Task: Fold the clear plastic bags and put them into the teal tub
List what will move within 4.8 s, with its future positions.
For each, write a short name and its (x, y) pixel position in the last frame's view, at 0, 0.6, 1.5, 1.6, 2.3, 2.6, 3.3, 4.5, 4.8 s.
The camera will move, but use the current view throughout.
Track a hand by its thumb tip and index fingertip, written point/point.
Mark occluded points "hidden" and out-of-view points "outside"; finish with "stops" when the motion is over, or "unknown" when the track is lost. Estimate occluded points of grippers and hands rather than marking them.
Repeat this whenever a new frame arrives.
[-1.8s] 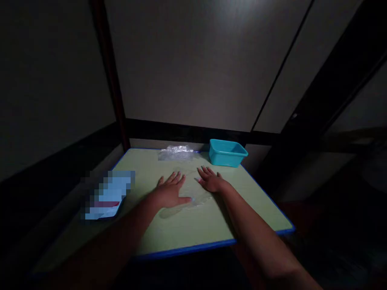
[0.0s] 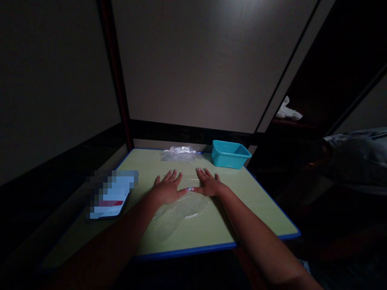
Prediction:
clear plastic bag: (183, 204) (184, 204) (193, 180) (194, 180) (193, 178) (193, 178) (196, 176) (192, 170) (189, 167)
left hand: (189, 189)/(182, 174) (189, 193)/(181, 172) (191, 194)/(188, 181) (193, 194)/(189, 185) (196, 198)/(197, 198) (197, 206)/(202, 194) (195, 193)/(195, 176) (182, 175)/(185, 173) (176, 168)/(179, 161)
right hand: (192, 188)/(197, 169) (193, 180)/(191, 170) unknown

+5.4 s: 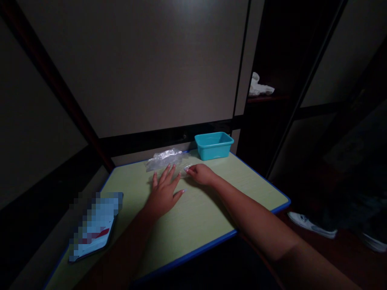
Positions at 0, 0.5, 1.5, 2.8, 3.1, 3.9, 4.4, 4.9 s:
clear plastic bag: (181, 172) (179, 180) (178, 200) (182, 188) (182, 187) (179, 182) (176, 188) (179, 185)
right hand: (185, 170)/(190, 177) (186, 175)/(187, 174) (182, 205)/(182, 174) (193, 173)/(195, 163) (195, 171)/(196, 162) (190, 177)/(190, 166) (190, 181)/(190, 167) (185, 189)/(190, 166)

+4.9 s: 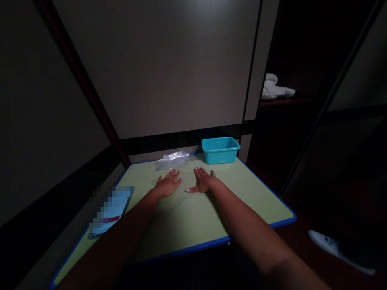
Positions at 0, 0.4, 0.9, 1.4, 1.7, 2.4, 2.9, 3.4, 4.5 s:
left hand: (182, 179)/(180, 172) (173, 179)/(170, 172) (196, 185)/(189, 176) (179, 192)/(171, 183) (167, 198)/(157, 188) (196, 183)/(189, 174) (210, 191)/(197, 174) (168, 181)/(164, 173) (163, 222)/(170, 202)
right hand: (187, 190)/(194, 169) (190, 194)/(194, 169) (192, 178)/(191, 169) (191, 180)/(190, 171) (191, 180)/(190, 171) (198, 163)/(196, 159) unknown

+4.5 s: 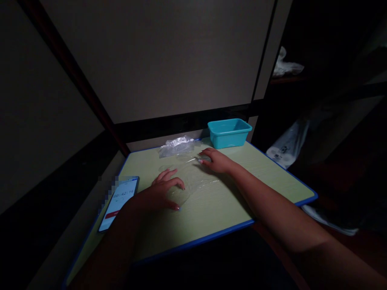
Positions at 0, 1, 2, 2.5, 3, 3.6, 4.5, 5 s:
left hand: (178, 210)/(182, 189) (179, 173)/(179, 172) (184, 196)/(185, 184) (180, 177)/(179, 172) (182, 179)/(182, 168) (185, 179)/(182, 166) (186, 182)/(181, 166) (190, 188)/(184, 170)

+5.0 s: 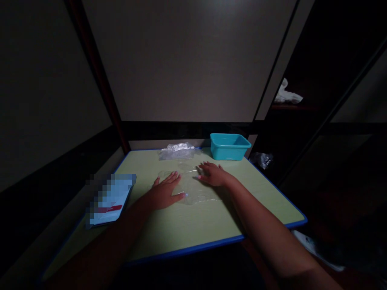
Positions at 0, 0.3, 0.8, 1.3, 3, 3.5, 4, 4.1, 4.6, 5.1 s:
clear plastic bag: (193, 187) (197, 193) (198, 192) (197, 193) stops
left hand: (185, 194)/(182, 176) (185, 200)/(184, 179) (186, 196)/(189, 182) (187, 199)/(192, 186) (182, 186)/(186, 177) (185, 193)/(190, 185) (184, 193)/(188, 184) (184, 193)/(188, 184) (183, 192)/(185, 175) (183, 194)/(183, 176)

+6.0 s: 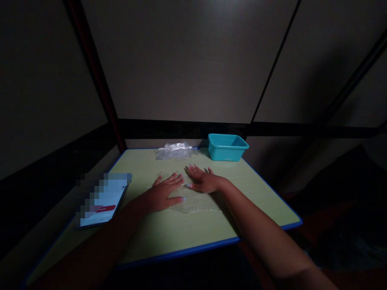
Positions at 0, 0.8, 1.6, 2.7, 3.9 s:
clear plastic bag: (192, 197) (193, 196) (193, 195) (193, 192) (198, 186)
left hand: (182, 199)/(186, 181) (184, 199)/(187, 179) (186, 203)/(189, 181) (176, 194)/(178, 178) (186, 205)/(187, 210)
right hand: (188, 188)/(186, 168) (190, 180)/(189, 166) (192, 175)/(190, 164) (206, 171)/(209, 168) (213, 168)/(211, 168)

